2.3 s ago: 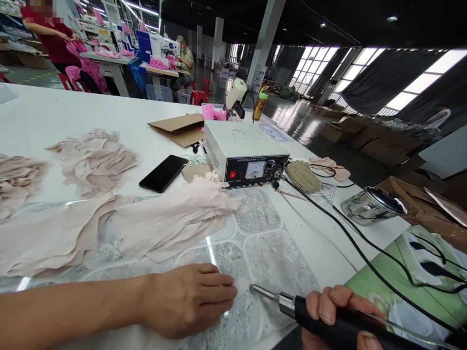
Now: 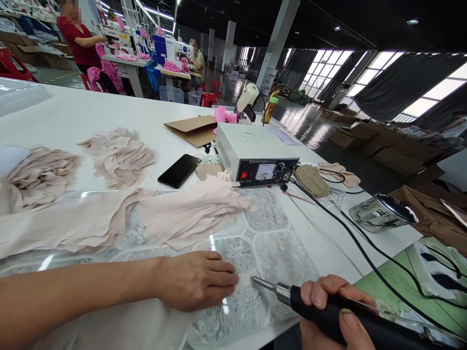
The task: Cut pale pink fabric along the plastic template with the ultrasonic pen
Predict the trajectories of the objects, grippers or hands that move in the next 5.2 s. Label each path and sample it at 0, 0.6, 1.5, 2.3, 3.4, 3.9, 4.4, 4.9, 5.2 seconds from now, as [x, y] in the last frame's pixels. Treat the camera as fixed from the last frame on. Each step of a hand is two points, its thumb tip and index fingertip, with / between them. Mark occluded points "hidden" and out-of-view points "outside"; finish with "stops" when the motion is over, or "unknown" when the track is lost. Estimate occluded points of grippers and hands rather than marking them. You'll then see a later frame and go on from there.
black ultrasonic pen with metal tip: [350, 321] [354, 317] [348, 313] [355, 326] [379, 327] [404, 316] [397, 309] [385, 304] [378, 300]
sheer pale pink fabric piece: [161, 321] [162, 321] [161, 321] [163, 322] [163, 319] [191, 289] [190, 285] [187, 276] [186, 280]
left hand: [229, 297]/[232, 298] [228, 299]/[234, 296] [229, 297]/[238, 294] [227, 298]/[239, 296] [231, 292]/[240, 283] [231, 282]/[242, 281] [229, 285]/[235, 277] [226, 286]/[233, 282] [228, 288]/[244, 285]
right hand: [344, 305]/[345, 297] [341, 296]/[347, 293] [327, 292]/[330, 287] [341, 307]/[339, 299] [342, 292]/[348, 287] [345, 275]/[346, 272] [341, 271]/[342, 267] [339, 272]/[341, 266] [339, 272]/[338, 266]

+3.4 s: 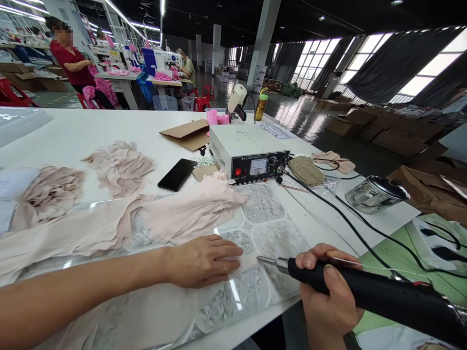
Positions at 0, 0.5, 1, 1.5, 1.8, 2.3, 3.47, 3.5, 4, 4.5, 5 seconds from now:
black ultrasonic pen with metal tip: [358, 290] [378, 278] [374, 273] [365, 271] [358, 268] [353, 269] [330, 277] [329, 277] [318, 276] [308, 281] [304, 278]
sheer pale pink fabric piece: [171, 305] [195, 278] [194, 274] [191, 268] [190, 271] [189, 273] [179, 285] [178, 285] [173, 288] [171, 297] [170, 298]
right hand: [326, 265]/[332, 260] [328, 249]/[330, 248] [325, 247]/[327, 244] [325, 249]/[327, 244] [324, 248]/[324, 243] [321, 247]/[322, 243] [312, 261]/[314, 259] [313, 262]/[314, 259] [306, 261]/[307, 260] [303, 269]/[304, 267] [298, 270]/[300, 268]

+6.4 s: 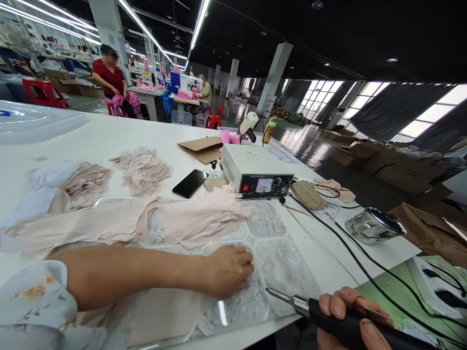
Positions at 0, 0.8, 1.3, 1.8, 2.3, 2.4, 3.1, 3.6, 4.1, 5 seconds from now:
black ultrasonic pen with metal tip: [354, 328] outside [358, 322] [346, 306] [328, 295] [326, 293] [318, 287] [315, 284] [315, 282] [314, 276]
sheer pale pink fabric piece: [179, 306] [228, 308] [226, 299] [227, 295] stops
left hand: [247, 286]/[248, 276] [213, 313]/[238, 289] [214, 298]/[237, 286] [217, 298]/[236, 285] [227, 288]/[241, 283] [226, 287]/[240, 284] [224, 286]/[235, 282] [225, 288]/[235, 282] [224, 289]/[237, 281] [225, 288]/[238, 280]
right hand: [361, 318]/[363, 311] [355, 323]/[355, 314] [325, 295]/[326, 285] [316, 283]/[316, 274] [308, 279]/[305, 268] [307, 280]/[304, 268] [308, 276]/[306, 267] [309, 276]/[306, 269] [313, 276]/[314, 270] [309, 268]/[311, 268]

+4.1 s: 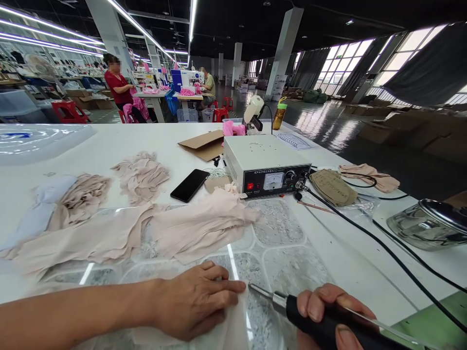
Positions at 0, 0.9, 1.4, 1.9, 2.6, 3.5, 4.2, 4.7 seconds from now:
black ultrasonic pen with metal tip: [347, 329] [344, 325] [352, 328] outside outside outside outside outside
sheer pale pink fabric piece: [225, 328] [224, 328] [224, 328] [230, 334] [233, 337] [234, 339] [233, 336] [231, 334]
left hand: [222, 318]/[237, 310] [223, 318]/[239, 308] [223, 316]/[245, 305] [224, 319]/[256, 302] [230, 320]/[253, 303] [235, 340]/[253, 308] [235, 348]/[248, 316] [232, 349]/[247, 316]
right hand: [343, 319]/[344, 308] [336, 311]/[338, 308] [340, 311]/[340, 308] [356, 348]/[344, 333] outside/[349, 337] outside/[353, 344] [362, 345]/[357, 333] [349, 331]/[346, 326]

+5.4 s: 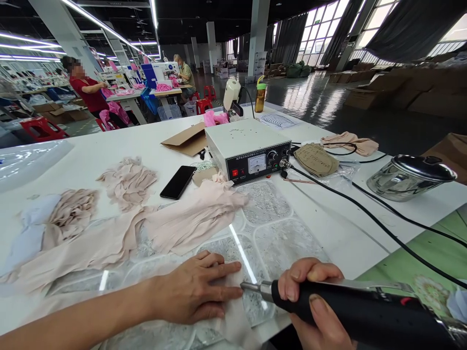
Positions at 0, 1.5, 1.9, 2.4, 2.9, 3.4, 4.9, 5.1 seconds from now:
black ultrasonic pen with metal tip: [343, 310] [363, 338] [351, 335] [341, 332] [340, 335] [343, 331] [337, 305] [331, 314]
sheer pale pink fabric piece: [228, 311] [179, 276] [168, 277] [168, 276] [168, 276] [168, 275] [171, 272] [167, 274]
left hand: [228, 319]/[243, 296] [222, 316]/[236, 286] [220, 313]/[238, 282] [218, 313]/[235, 291] [219, 313]/[239, 292] [218, 312]/[235, 297] [215, 312]/[236, 302] [215, 312]/[235, 302]
right hand: [316, 290]/[314, 284] [328, 312]/[321, 303] [321, 312]/[312, 300] [315, 313]/[310, 307] [314, 318]/[308, 309] [320, 311]/[314, 299] [304, 280]/[306, 270] [308, 293]/[306, 283]

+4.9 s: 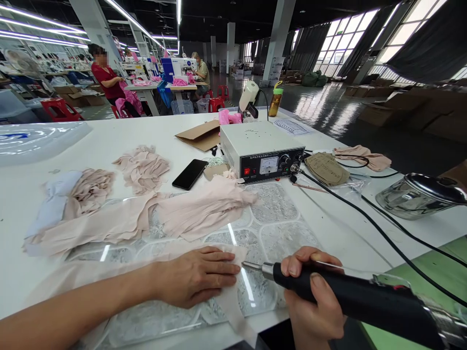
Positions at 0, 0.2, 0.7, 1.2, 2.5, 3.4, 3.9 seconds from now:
black ultrasonic pen with metal tip: [343, 295] [338, 301] [331, 300] [357, 305] [352, 306] [346, 294] [339, 302]
sheer pale pink fabric piece: [182, 253] [179, 254] [177, 255] [176, 253] [168, 264] [183, 256] [176, 258]
left hand: [221, 293]/[240, 287] [221, 293]/[240, 287] [220, 293]/[238, 288] [222, 281]/[239, 274] [216, 311]/[231, 296] [219, 300]/[235, 284] [218, 303]/[233, 287]
right hand: [312, 271]/[315, 262] [316, 282]/[315, 273] [307, 283]/[308, 278] [326, 283]/[324, 272] [321, 288]/[314, 277] [310, 279]/[304, 269] [312, 285]/[305, 274]

